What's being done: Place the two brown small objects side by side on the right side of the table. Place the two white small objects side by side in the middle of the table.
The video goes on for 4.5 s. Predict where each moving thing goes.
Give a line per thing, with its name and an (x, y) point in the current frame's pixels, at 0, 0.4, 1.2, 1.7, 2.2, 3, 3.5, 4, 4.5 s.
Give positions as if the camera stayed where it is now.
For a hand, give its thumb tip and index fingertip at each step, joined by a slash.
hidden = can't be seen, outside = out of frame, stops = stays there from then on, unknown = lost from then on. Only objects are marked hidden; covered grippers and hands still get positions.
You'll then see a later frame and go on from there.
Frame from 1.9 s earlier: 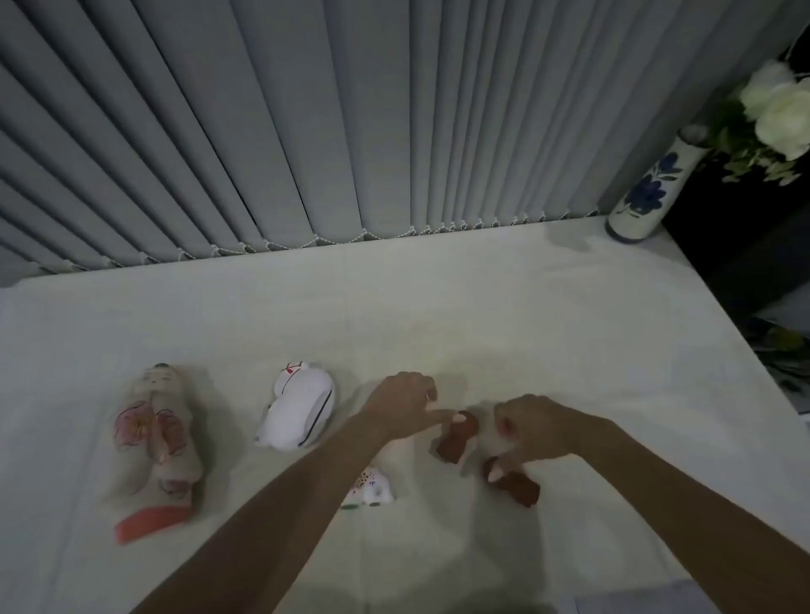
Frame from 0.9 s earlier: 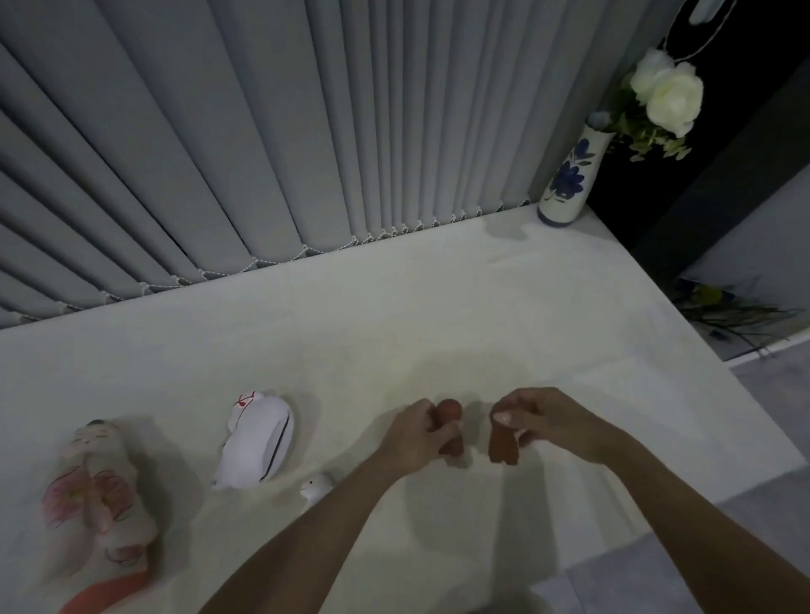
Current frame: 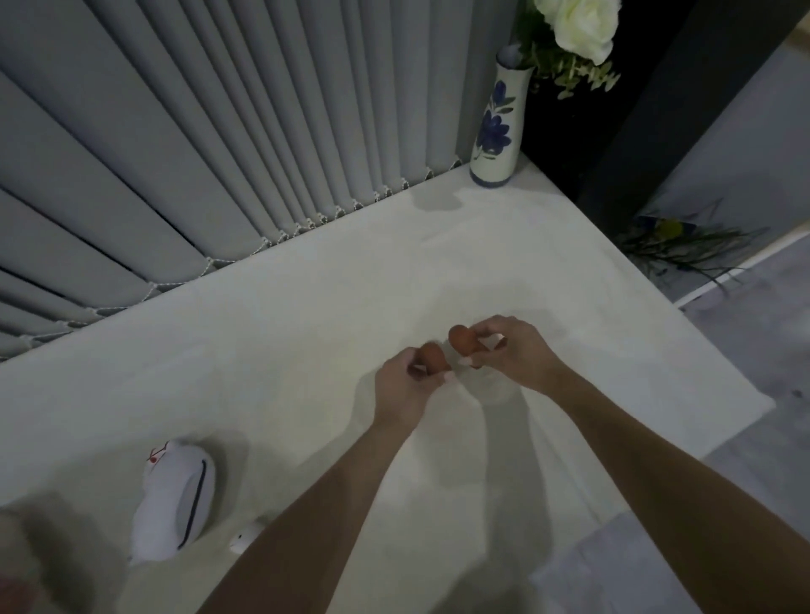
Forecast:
white ceramic animal with red lines and purple cord: (173, 500) (173, 500) (173, 500) (173, 500) (173, 500) (190, 486) (190, 499) (232, 470) (308, 429)
small white spotted ceramic animal: (247, 539) (247, 539) (247, 539) (247, 539) (247, 539) (252, 572) (245, 601) (329, 469) (373, 398)
left hand: (454, 374)/(437, 369) (445, 379)/(438, 370) (445, 385)/(441, 371) (428, 392)/(409, 343) (296, 411)/(263, 368) (201, 470)/(169, 487) (232, 499)/(190, 455) (254, 505)/(218, 455) (309, 462)/(304, 403)
right hand: (463, 362)/(463, 343) (472, 359)/(455, 333) (476, 368)/(457, 351) (479, 360)/(460, 304) (322, 370)/(302, 338) (249, 592)/(254, 524) outside/(248, 564) (344, 477)/(326, 445) (389, 395)/(372, 379)

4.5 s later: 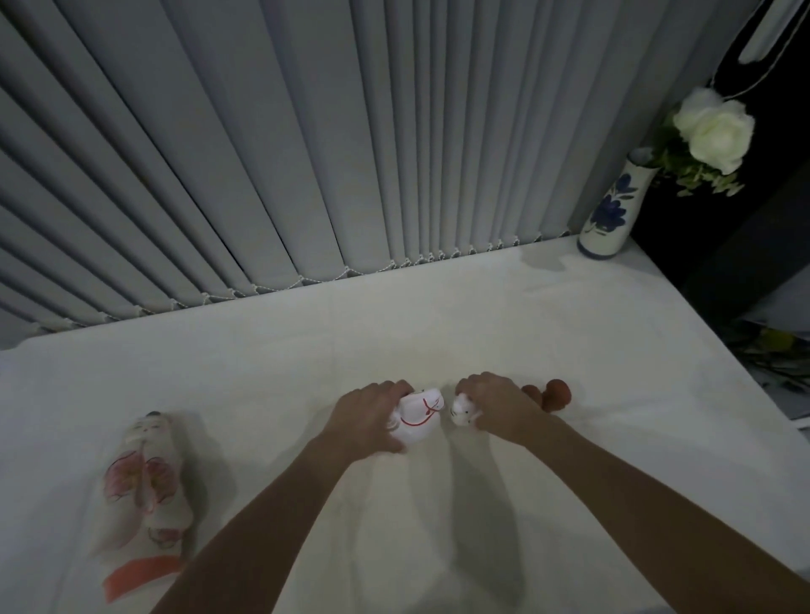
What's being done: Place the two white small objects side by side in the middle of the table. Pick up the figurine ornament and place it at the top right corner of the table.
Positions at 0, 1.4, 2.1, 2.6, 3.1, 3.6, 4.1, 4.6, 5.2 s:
tall doll figurine with pink flowers: (144, 503) (144, 503) (150, 498) (214, 411) (297, 382) (293, 405) (287, 411) (290, 385) (489, 222)
left hand: (404, 446)/(408, 396) (248, 415)/(208, 360) (131, 477)/(130, 509) (211, 434)/(195, 416) (303, 436)/(279, 373) (304, 461)/(272, 399) (304, 468)/(271, 400) (305, 432)/(279, 378) (492, 259)/(480, 215)
right hand: (478, 412)/(464, 395) (301, 409)/(297, 357) (142, 485)/(169, 500) (210, 425)/(231, 398) (289, 428)/(312, 369) (288, 451)/(307, 387) (299, 452)/(313, 355) (293, 425)/(303, 368) (485, 253)/(504, 203)

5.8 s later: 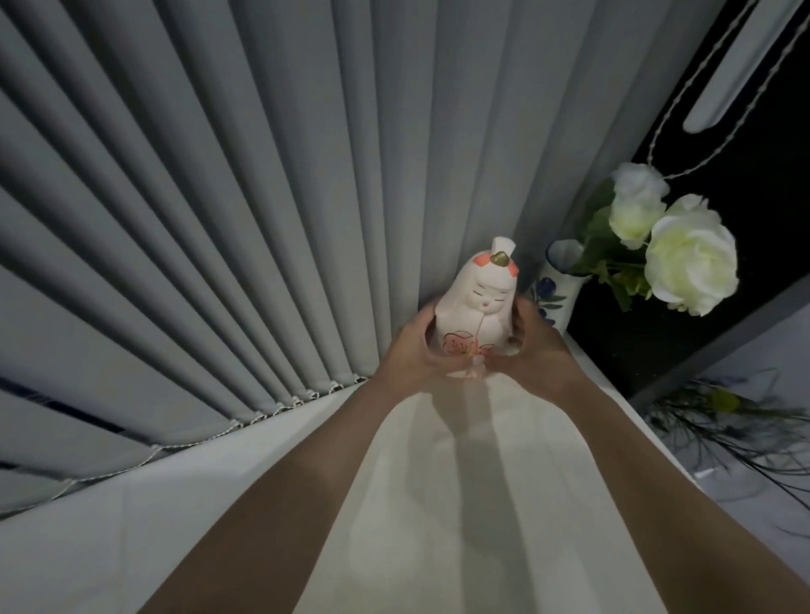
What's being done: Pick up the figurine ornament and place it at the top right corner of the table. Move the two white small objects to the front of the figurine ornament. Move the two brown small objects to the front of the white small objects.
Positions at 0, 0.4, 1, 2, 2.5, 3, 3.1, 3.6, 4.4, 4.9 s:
white ceramic animal with red lines and purple cord: outside outside outside outside (365, 475) (416, 396) (417, 395) (412, 396) (401, 390) (401, 390)
small white spotted ceramic animal: outside outside outside outside (446, 450) (465, 408) (464, 409) (469, 410) stops
left hand: (477, 363)/(456, 306) (489, 355)/(459, 303) (414, 494)/(375, 389) outside (352, 515)/(376, 447) (396, 414)/(428, 379) (398, 414)/(429, 378) (392, 423)/(425, 353) outside outside
right hand: (469, 364)/(490, 301) (475, 359)/(496, 303) (425, 460)/(451, 376) outside (450, 463)/(443, 434) (466, 415)/(460, 388) (465, 416)/(456, 387) (470, 429)/(464, 383) outside outside

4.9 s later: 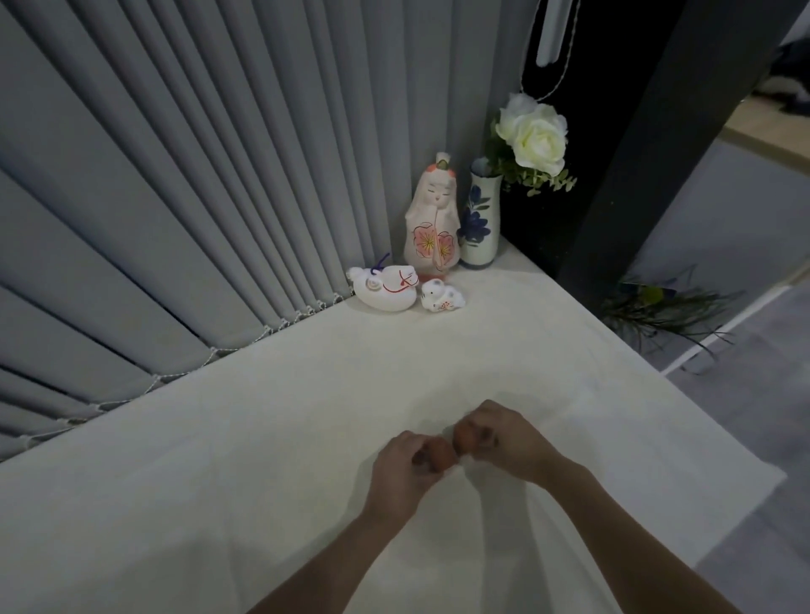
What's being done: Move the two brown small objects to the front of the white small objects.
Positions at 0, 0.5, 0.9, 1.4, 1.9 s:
small brown clay figurine: (438, 453) (465, 310) (491, 265) (497, 275) (497, 273)
small brown clay figurine: (467, 437) (502, 310) (523, 273) stops
left hand: (445, 474)/(443, 463) (469, 326)/(474, 311) (487, 273)/(495, 270) (477, 273)/(482, 280) (487, 280)/(490, 267)
right hand: (473, 455)/(460, 432) (502, 327)/(500, 311) (516, 286)/(521, 278) (519, 288)/(519, 282) (522, 290)/(526, 265)

